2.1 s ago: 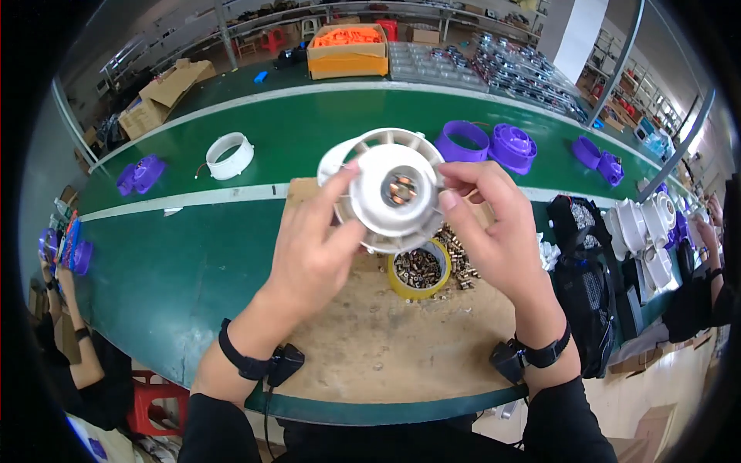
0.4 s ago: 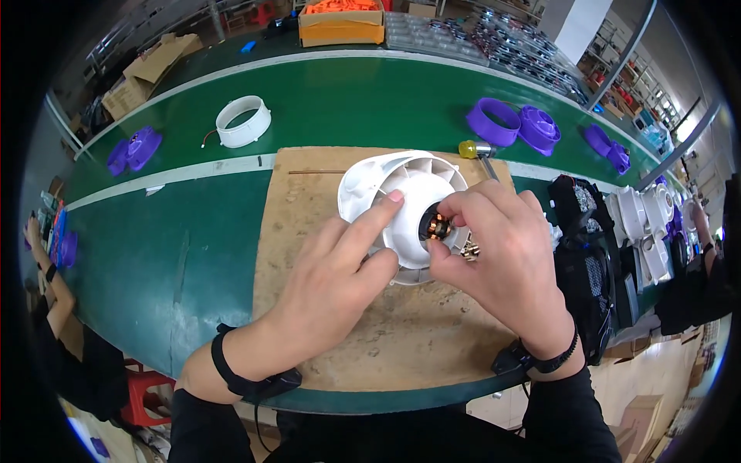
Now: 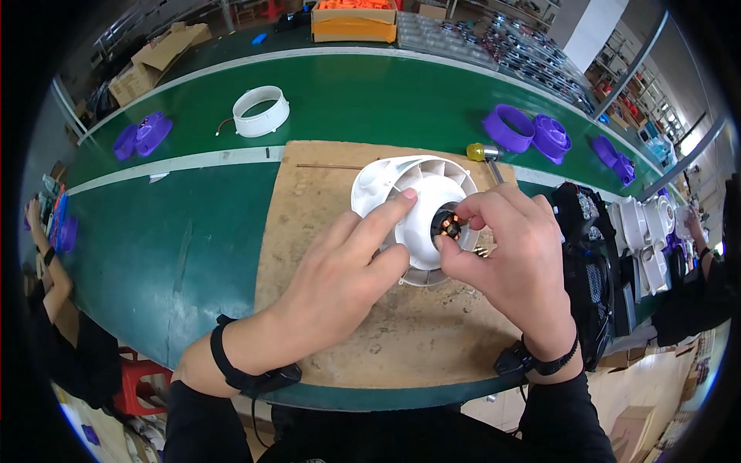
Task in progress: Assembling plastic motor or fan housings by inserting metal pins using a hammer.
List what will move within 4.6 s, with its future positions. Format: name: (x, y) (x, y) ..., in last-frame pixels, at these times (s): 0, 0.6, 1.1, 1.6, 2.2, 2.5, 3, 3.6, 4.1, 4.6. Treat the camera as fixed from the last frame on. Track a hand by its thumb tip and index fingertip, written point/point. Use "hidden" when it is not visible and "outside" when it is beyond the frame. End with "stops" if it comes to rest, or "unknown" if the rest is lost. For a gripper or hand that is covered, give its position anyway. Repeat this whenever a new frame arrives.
white plastic fan housing with motor coil: (419, 219) (414, 216) (408, 217) (403, 215) (398, 216) (400, 217) (388, 220) (392, 222) (379, 202) (380, 184)
left hand: (378, 270)/(385, 260) (373, 269)/(380, 258) (363, 264)/(367, 262) (364, 266)/(371, 256) (357, 263)/(366, 255) (352, 263)/(361, 255) (344, 268)/(352, 258) (350, 274)/(348, 256) (353, 258)/(339, 237) (344, 243)/(343, 223)
right hand: (456, 242)/(468, 220) (456, 243)/(462, 213) (453, 241)/(459, 211) (452, 238)/(457, 208) (444, 242)/(453, 208) (437, 243)/(450, 215) (440, 247)/(437, 211) (446, 230)/(460, 197) (427, 240)/(457, 156) (391, 261)/(435, 125)

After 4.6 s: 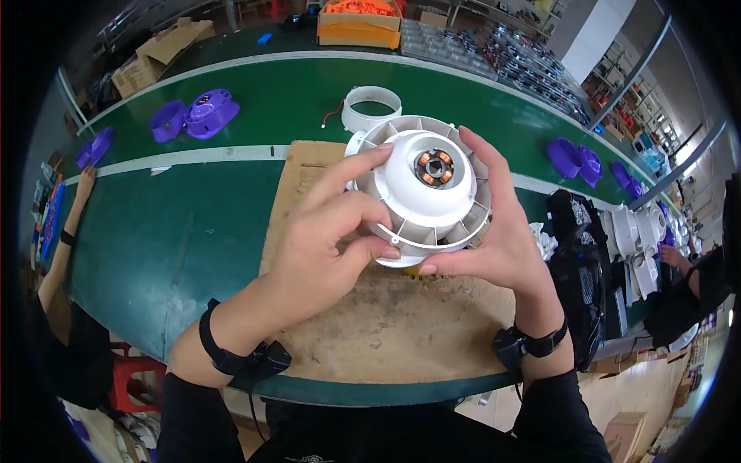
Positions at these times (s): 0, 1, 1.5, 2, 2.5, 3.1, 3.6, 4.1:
white plastic fan housing with motor coil: (419, 189) (512, 134) stops
small hammer with yellow and black head: (507, 180) (507, 180) (484, 196) (509, 172) (531, 207) (540, 210) (526, 211) (517, 210)
left hand: (381, 241)/(387, 222) (371, 223)/(371, 211) (362, 208)/(362, 200) (357, 221)/(357, 212) (348, 218)/(351, 209) (345, 211)/(345, 203) (355, 216)/(356, 206) (336, 196)/(336, 188)
right hand: (426, 258)/(464, 139) (505, 129)/(513, 122) (501, 208)/(516, 211) (514, 207)/(521, 217) (516, 224)/(519, 229) (530, 206)/(532, 217) (531, 209)/(533, 221) (516, 222)/(515, 218)

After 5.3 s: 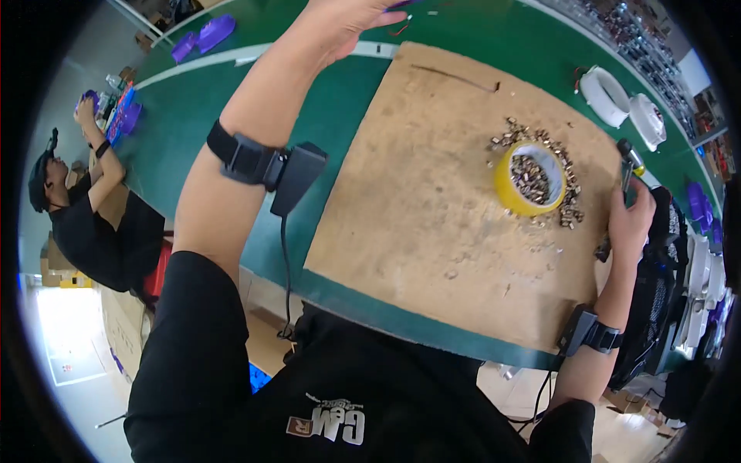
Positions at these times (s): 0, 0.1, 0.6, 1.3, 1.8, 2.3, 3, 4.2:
purple plastic fan housing with motor coil: (399, 3) (481, 28) (470, 194) (446, 188) (445, 196) (441, 193) stops
left hand: outside (448, 38)/(414, 15) (430, 244)/(413, 212) (414, 237)/(416, 237) (411, 241)/(412, 237) (405, 243)/(412, 244) (404, 244)/(410, 246) (404, 246)/(415, 254)
right hand: (619, 187)/(631, 180) (618, 178)/(628, 170) (520, 226)/(539, 198) (485, 239)/(508, 207) (488, 249)/(514, 221) (483, 249)/(510, 224) (486, 251)/(512, 224) (485, 252)/(521, 214)

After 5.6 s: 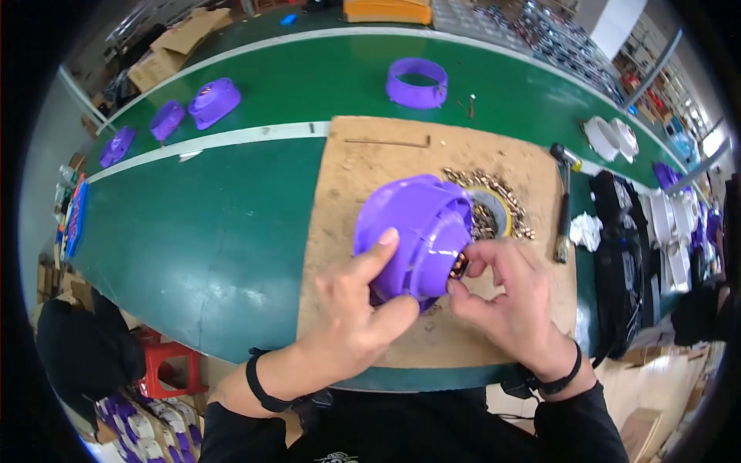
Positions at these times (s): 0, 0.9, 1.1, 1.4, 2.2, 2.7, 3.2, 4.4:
purple plastic fan housing with motor coil: (413, 241) (425, 236) (430, 236) (435, 234) (436, 247) (460, 237) (472, 194) (618, 139)
left hand: (394, 301)/(406, 302) (381, 296)/(390, 303) (382, 299)/(389, 303) (391, 304)/(386, 303) (400, 315)/(393, 311) (406, 317)/(391, 309) (410, 310)/(381, 266) (370, 240)/(364, 220)
right hand: (453, 285)/(470, 260) (449, 283)/(467, 256) (450, 282)/(467, 253) (465, 275)/(476, 254) (467, 280)/(472, 270) (449, 320)/(488, 214) (447, 265)/(484, 134) (454, 79)/(452, 82)

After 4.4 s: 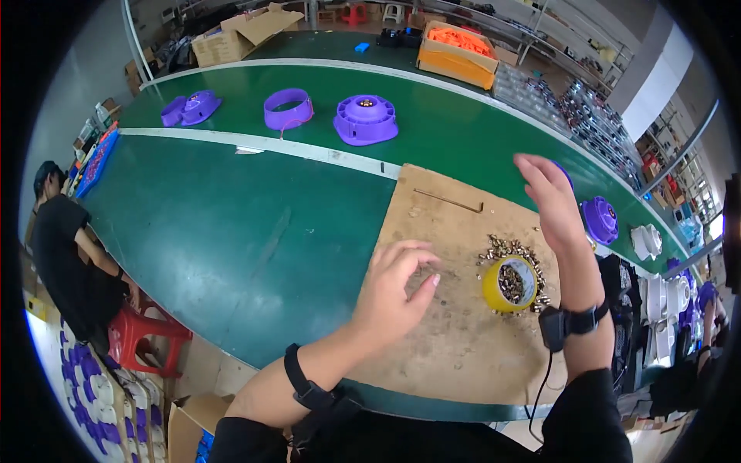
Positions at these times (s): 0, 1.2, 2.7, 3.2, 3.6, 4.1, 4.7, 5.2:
purple plastic fan housing with motor coil: (366, 119) (407, 128) (517, 275) (490, 265) (474, 263) (478, 268) (463, 278) (465, 266)
left hand: (435, 279)/(436, 262) (399, 148)/(390, 131) (452, 314)/(444, 318) (458, 318)/(450, 319) (460, 314)/(462, 311) (465, 312)/(473, 308) (472, 309)/(471, 305) (479, 311)/(478, 301)
right hand: (529, 161)/(523, 159) (573, 260)/(572, 259) (503, 295)/(515, 272) (501, 293)/(515, 277) (505, 291)/(515, 272) (510, 290)/(519, 271) (510, 275)/(523, 253) (516, 267)/(528, 247)

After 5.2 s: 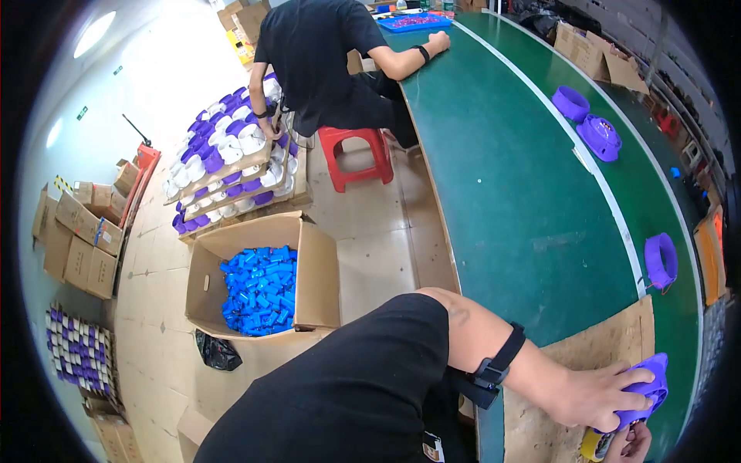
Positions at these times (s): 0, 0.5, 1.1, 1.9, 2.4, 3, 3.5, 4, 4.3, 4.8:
purple plastic fan housing with motor coil: (637, 391) (635, 398) (639, 403) (639, 395) (635, 400) (640, 400) (639, 401) (672, 414) (662, 422) (664, 429)
left hand: (579, 427)/(591, 420) (582, 433)/(590, 426) (585, 441)/(592, 430) (581, 414)/(580, 412) (577, 406)/(580, 407) (582, 395)/(587, 399) (583, 405)/(588, 405) (599, 392)/(620, 384) (596, 388)/(611, 383) (611, 339)/(620, 332)
right hand: (625, 425)/(638, 423) (624, 430)/(641, 424) (621, 435)/(635, 433) (611, 432)/(627, 431) (609, 431)/(623, 433) (607, 433)/(647, 421) (587, 434)/(669, 405) unknown

